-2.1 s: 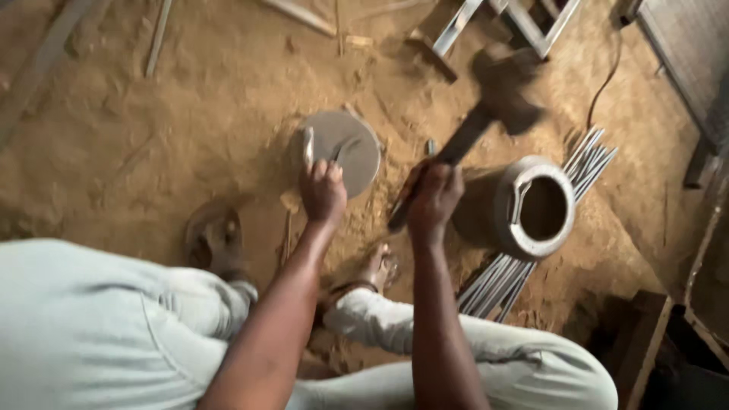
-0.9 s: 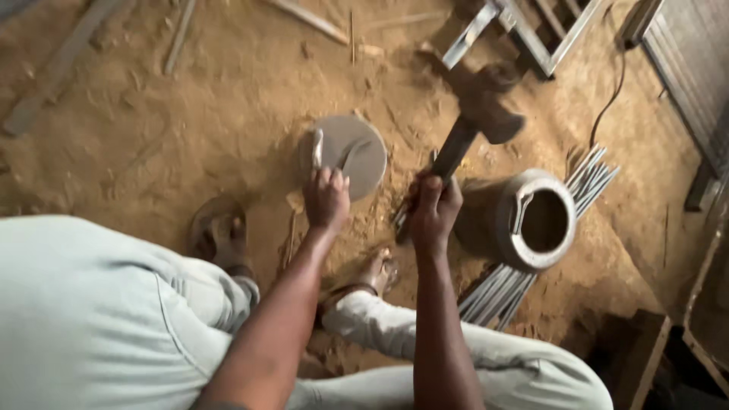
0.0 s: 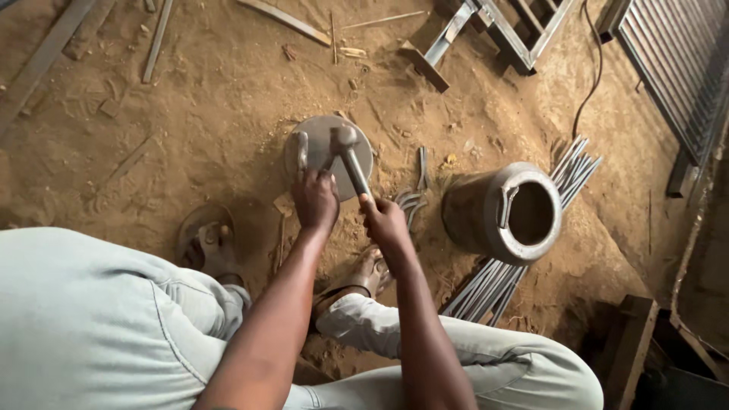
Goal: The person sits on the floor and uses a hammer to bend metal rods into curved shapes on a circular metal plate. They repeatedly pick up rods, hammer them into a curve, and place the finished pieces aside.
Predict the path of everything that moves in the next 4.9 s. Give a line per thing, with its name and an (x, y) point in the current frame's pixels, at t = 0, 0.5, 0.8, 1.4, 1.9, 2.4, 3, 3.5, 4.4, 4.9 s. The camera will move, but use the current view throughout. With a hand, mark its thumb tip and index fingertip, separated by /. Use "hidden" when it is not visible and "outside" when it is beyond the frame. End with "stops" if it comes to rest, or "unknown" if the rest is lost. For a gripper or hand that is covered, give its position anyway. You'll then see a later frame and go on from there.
hammer with metal handle: (357, 177) (366, 165) (383, 167) (393, 171) (385, 162) (396, 145) (401, 172) (401, 172) (368, 174) (383, 190)
short curved metal rod: (328, 163) (308, 190) (297, 180) (386, 186) (405, 206) hidden hidden (412, 204) stops
short metal rod: hidden hidden (459, 165) (459, 165) (459, 165) (462, 154) (481, 154) (415, 193) (346, 177) (335, 155)
left hand: (330, 179)/(329, 181) (311, 207)/(306, 213) (307, 205)/(304, 213) (386, 225)/(379, 206) (378, 216)/(372, 204) (377, 210)/(375, 199) (366, 193)/(360, 175) (319, 147)/(313, 137) (296, 156)/(294, 155) (306, 131)/(304, 145)
right hand: (365, 197)/(363, 214) (355, 186)/(363, 195) (357, 189)/(367, 185) (392, 191)/(393, 185) (402, 212)/(405, 209) (423, 183)/(431, 189) (430, 159)/(429, 166) (360, 171)/(351, 176) (340, 201)/(358, 203) (366, 203)/(352, 211)

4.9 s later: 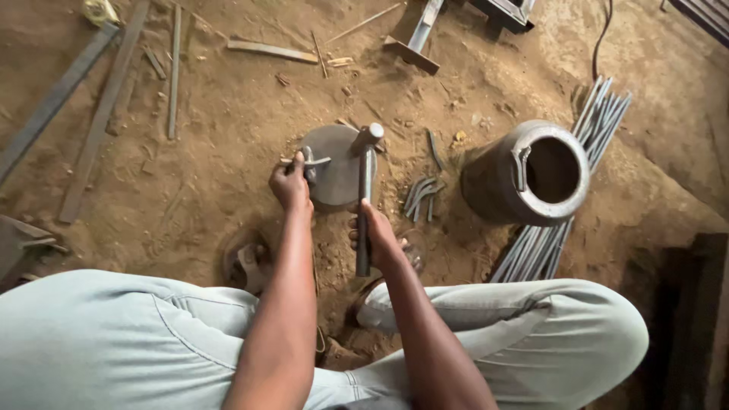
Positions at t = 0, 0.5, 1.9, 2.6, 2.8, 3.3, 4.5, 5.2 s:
hammer with metal handle: (367, 182) (363, 181) (369, 178) (358, 175) (357, 175) (364, 172) (364, 161) (359, 162)
short metal rod: (306, 163) (308, 161) (318, 160) (317, 159) (317, 157) (319, 155) (322, 159) (317, 146)
right hand: (364, 199)/(354, 210) (359, 197)/(361, 208) (355, 197)/(356, 202) (351, 199)/(355, 205) (351, 194)/(352, 203) (360, 185)/(361, 195) (361, 186)/(360, 197) (356, 177)/(360, 188)

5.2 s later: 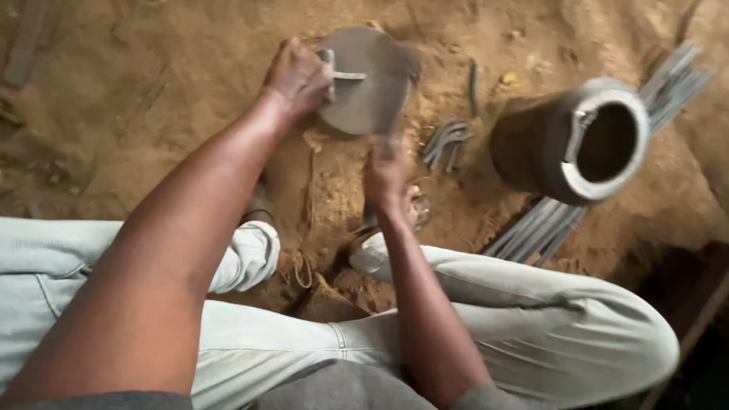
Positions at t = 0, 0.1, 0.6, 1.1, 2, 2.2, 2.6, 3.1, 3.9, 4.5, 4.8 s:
hammer with metal handle: (393, 120) (383, 131) (354, 115) (458, 123) (390, 120) (382, 127) (561, 119) (567, 88) (398, 139) (377, 127) (550, 119)
short metal rod: (338, 75) (330, 96) (322, 83) (336, 96) (336, 96) (335, 94) (336, 94) (332, 86) (338, 99) (336, 96) (341, 102)
left hand: (315, 86)/(314, 79) (311, 86)/(309, 77) (306, 99)/(303, 84) (312, 93)/(308, 90) (314, 86)/(312, 80) (313, 90)/(312, 82) (312, 87)/(311, 77) (312, 86)/(311, 71) (312, 95)/(310, 93) (310, 97)/(311, 87) (316, 93)/(319, 72)
right hand: (380, 131)/(381, 145) (373, 136)/(370, 155) (366, 140)/(370, 151) (421, 142)/(410, 150) (378, 147)/(375, 157) (374, 141)/(369, 155) (420, 129)/(411, 136) (496, 138)/(471, 140) (388, 153)/(383, 167) (367, 149)/(365, 163) (459, 141)/(450, 136)

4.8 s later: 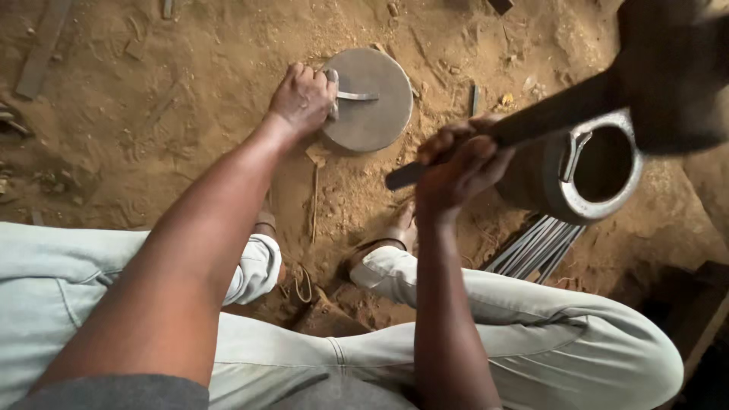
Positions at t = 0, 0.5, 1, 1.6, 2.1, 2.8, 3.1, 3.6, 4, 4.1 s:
hammer with metal handle: (558, 112) (574, 87) (403, 115) (401, 128) (377, 122) (514, 80) (395, 136) (365, 125) (400, 133) (398, 132)
short metal rod: (349, 96) (350, 86) (350, 90) (348, 79) (344, 80) (345, 87) (336, 104) (335, 91) (341, 88) (341, 87)
left hand: (324, 86)/(327, 65) (330, 85)/(328, 71) (319, 85)/(318, 80) (317, 76)/(319, 78) (319, 77)/(318, 79) (324, 85)/(319, 88) (323, 90)/(320, 87) (325, 95)/(318, 86) (327, 98)/(319, 98) (329, 96)/(320, 101)
right hand: (468, 133)/(458, 128) (498, 139)/(480, 137) (388, 137)/(387, 155) (392, 140)/(383, 158) (366, 140)/(364, 159) (451, 128)/(435, 126) (384, 136)/(377, 153) (364, 132)/(360, 148) (388, 144)/(383, 165) (388, 146)/(383, 166)

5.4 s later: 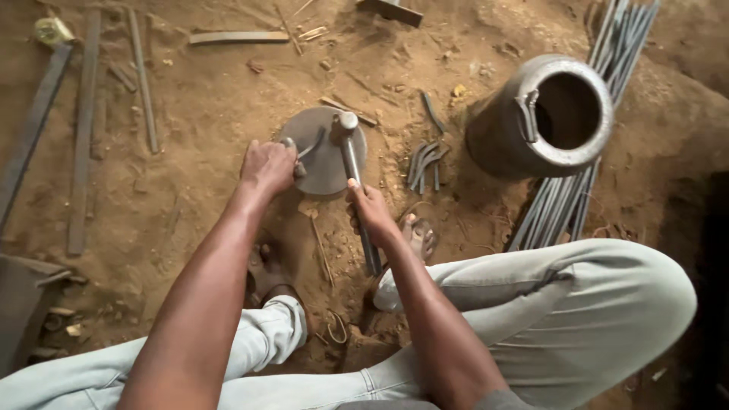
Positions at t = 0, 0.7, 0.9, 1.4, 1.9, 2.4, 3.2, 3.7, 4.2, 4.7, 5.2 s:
hammer with metal handle: (352, 169) (364, 155) (369, 152) (368, 187) (356, 196) stops
short curved metal rod: (428, 159) (428, 159) (428, 159) (428, 159) (428, 167) (385, 155) (333, 172) (324, 159) stops
short metal rod: (310, 149) (336, 164) (331, 158) (333, 154) (338, 154) (331, 153) (319, 152) stops
left hand: (293, 168)/(289, 164) (326, 174)/(319, 172) (328, 174)/(320, 169) (330, 170)/(321, 166) (336, 174)/(325, 173) (355, 179)/(341, 148) (325, 174)/(325, 173) (318, 165)/(322, 170) (319, 164)/(322, 168) (316, 179)/(306, 175) (311, 178)/(304, 178)
right hand: (352, 181)/(351, 201) (368, 169)/(365, 187) (371, 169)/(369, 185) (367, 191)/(374, 190) (413, 175)/(429, 173) (396, 140)/(394, 143) (349, 149)/(352, 146) (338, 137)/(342, 131) (337, 139)/(342, 131) (336, 124)/(338, 120) (331, 123)/(331, 116)

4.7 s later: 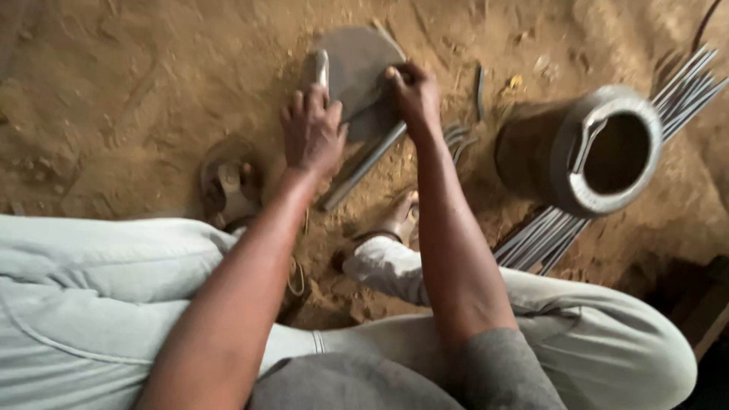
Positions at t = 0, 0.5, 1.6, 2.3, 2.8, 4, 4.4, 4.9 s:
short curved metal rod: (370, 105) (370, 102) (418, 79) (422, 78) (425, 77) hidden hidden hidden
short metal rod: (364, 100) (360, 96) (372, 82) (366, 84) (366, 85) (364, 93) (371, 89) (363, 94)
left hand: (345, 123)/(336, 113) (337, 119)/(331, 115) (370, 96)/(359, 89) (362, 96)/(355, 93) (363, 96)/(355, 94) (381, 53)/(358, 55) (370, 102)/(357, 88) (343, 116)/(334, 101)
right hand: (389, 68)/(392, 64) (385, 65)/(388, 56) (406, 66)/(399, 69) (406, 69)/(399, 71) (406, 69)/(399, 70) (407, 71)/(395, 79) (408, 72)/(396, 80) (408, 71)/(399, 74)

